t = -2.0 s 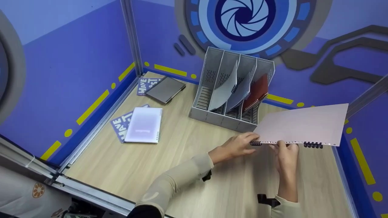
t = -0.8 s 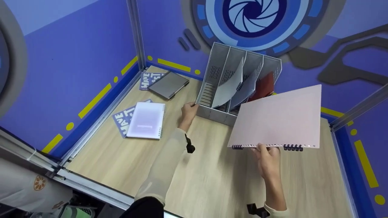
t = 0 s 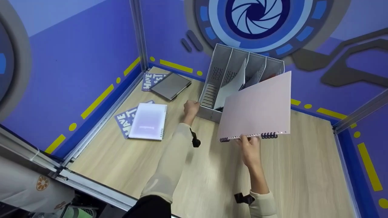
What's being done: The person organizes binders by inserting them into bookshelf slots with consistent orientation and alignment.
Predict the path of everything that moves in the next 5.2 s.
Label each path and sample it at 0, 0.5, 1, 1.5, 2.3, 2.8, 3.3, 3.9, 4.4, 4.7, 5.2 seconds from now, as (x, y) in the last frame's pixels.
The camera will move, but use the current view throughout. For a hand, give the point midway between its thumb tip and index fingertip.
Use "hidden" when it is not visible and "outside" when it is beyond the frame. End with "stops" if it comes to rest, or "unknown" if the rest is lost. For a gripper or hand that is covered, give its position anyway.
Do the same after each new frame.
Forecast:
large pink binder: (258, 110) (251, 96) (250, 79) (241, 75) (235, 79) stops
left hand: (199, 107) (200, 107) (200, 108) (199, 108) (201, 108) (201, 108) (200, 108) (200, 108) (201, 108) (199, 107) (187, 113)
right hand: (244, 133) (240, 118) (238, 97) (232, 92) (229, 97) (227, 101) (227, 105) (232, 105) (231, 106) (234, 107) (223, 120)

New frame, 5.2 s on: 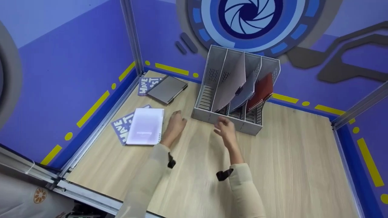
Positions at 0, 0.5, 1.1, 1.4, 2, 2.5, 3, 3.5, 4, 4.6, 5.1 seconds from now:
pale lavender notebook: (145, 126) (145, 126) (146, 126) (145, 126) (143, 124) (145, 117) (164, 109) (196, 122) (203, 123) (203, 121) (211, 113)
left hand: (185, 116) (164, 135) (163, 134) (161, 135) (155, 131) (148, 126) (158, 124) (186, 136) (194, 141) (197, 140) (200, 141)
right hand: (221, 122) (213, 131) (210, 134) (207, 135) (204, 136) (203, 136) (202, 133) (200, 127) (205, 128) (208, 128) (214, 123)

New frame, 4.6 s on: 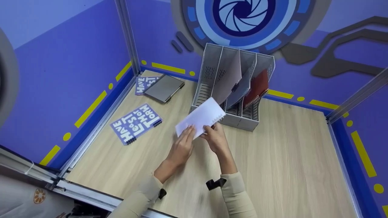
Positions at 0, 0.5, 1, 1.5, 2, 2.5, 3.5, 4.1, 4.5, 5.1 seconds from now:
pale lavender notebook: (201, 117) (208, 110) (219, 99) (221, 95) (222, 92) (214, 85) (210, 83) (206, 87) (210, 85) (207, 83)
left hand: (195, 137) (198, 138) (190, 127) (192, 109) (197, 107) (196, 106) (194, 107) stops
right hand: (206, 125) (212, 119) (222, 108) (224, 104) (224, 103) (216, 95) (212, 92) (212, 102) (213, 101) (207, 94)

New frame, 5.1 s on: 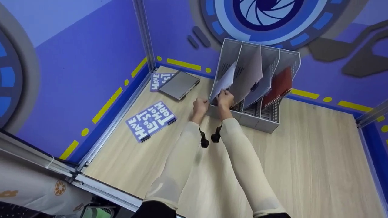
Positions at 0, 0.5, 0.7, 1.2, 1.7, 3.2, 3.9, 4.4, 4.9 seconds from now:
purple notebook with white lettering: (151, 121) (151, 121) (151, 121) (151, 121) (151, 121) (153, 120) (164, 108) (187, 110) (221, 114)
left hand: (209, 106) (208, 105) (209, 106) (209, 105) (197, 108) (154, 134) (163, 123) (185, 129) (207, 133)
right hand: (223, 93) (224, 89) (225, 93) (227, 112) (222, 124) (217, 138) (214, 137) (203, 133) (212, 125)

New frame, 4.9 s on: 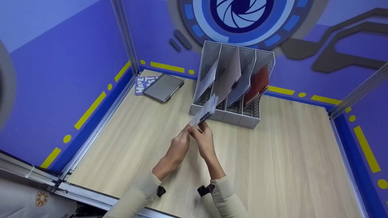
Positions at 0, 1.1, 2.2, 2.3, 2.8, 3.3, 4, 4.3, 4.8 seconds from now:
purple notebook with white lettering: (204, 112) (208, 112) (221, 92) (221, 90) (215, 78) (213, 76) (208, 80) stops
left hand: (192, 131) (196, 132) (194, 108) (195, 107) (193, 106) stops
right hand: (196, 123) (207, 126) (222, 106) (221, 105) (214, 92) (211, 89) (206, 94) (205, 97) (208, 95)

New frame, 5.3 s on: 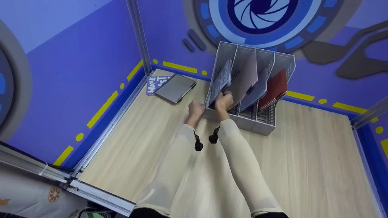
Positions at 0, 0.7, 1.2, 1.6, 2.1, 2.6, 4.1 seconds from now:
left hand: (204, 109) (204, 109) (205, 109) (204, 109) (191, 109) (178, 102) (171, 104)
right hand: (224, 96) (219, 93) (217, 103) (220, 118) (218, 140) (219, 147) (221, 143)

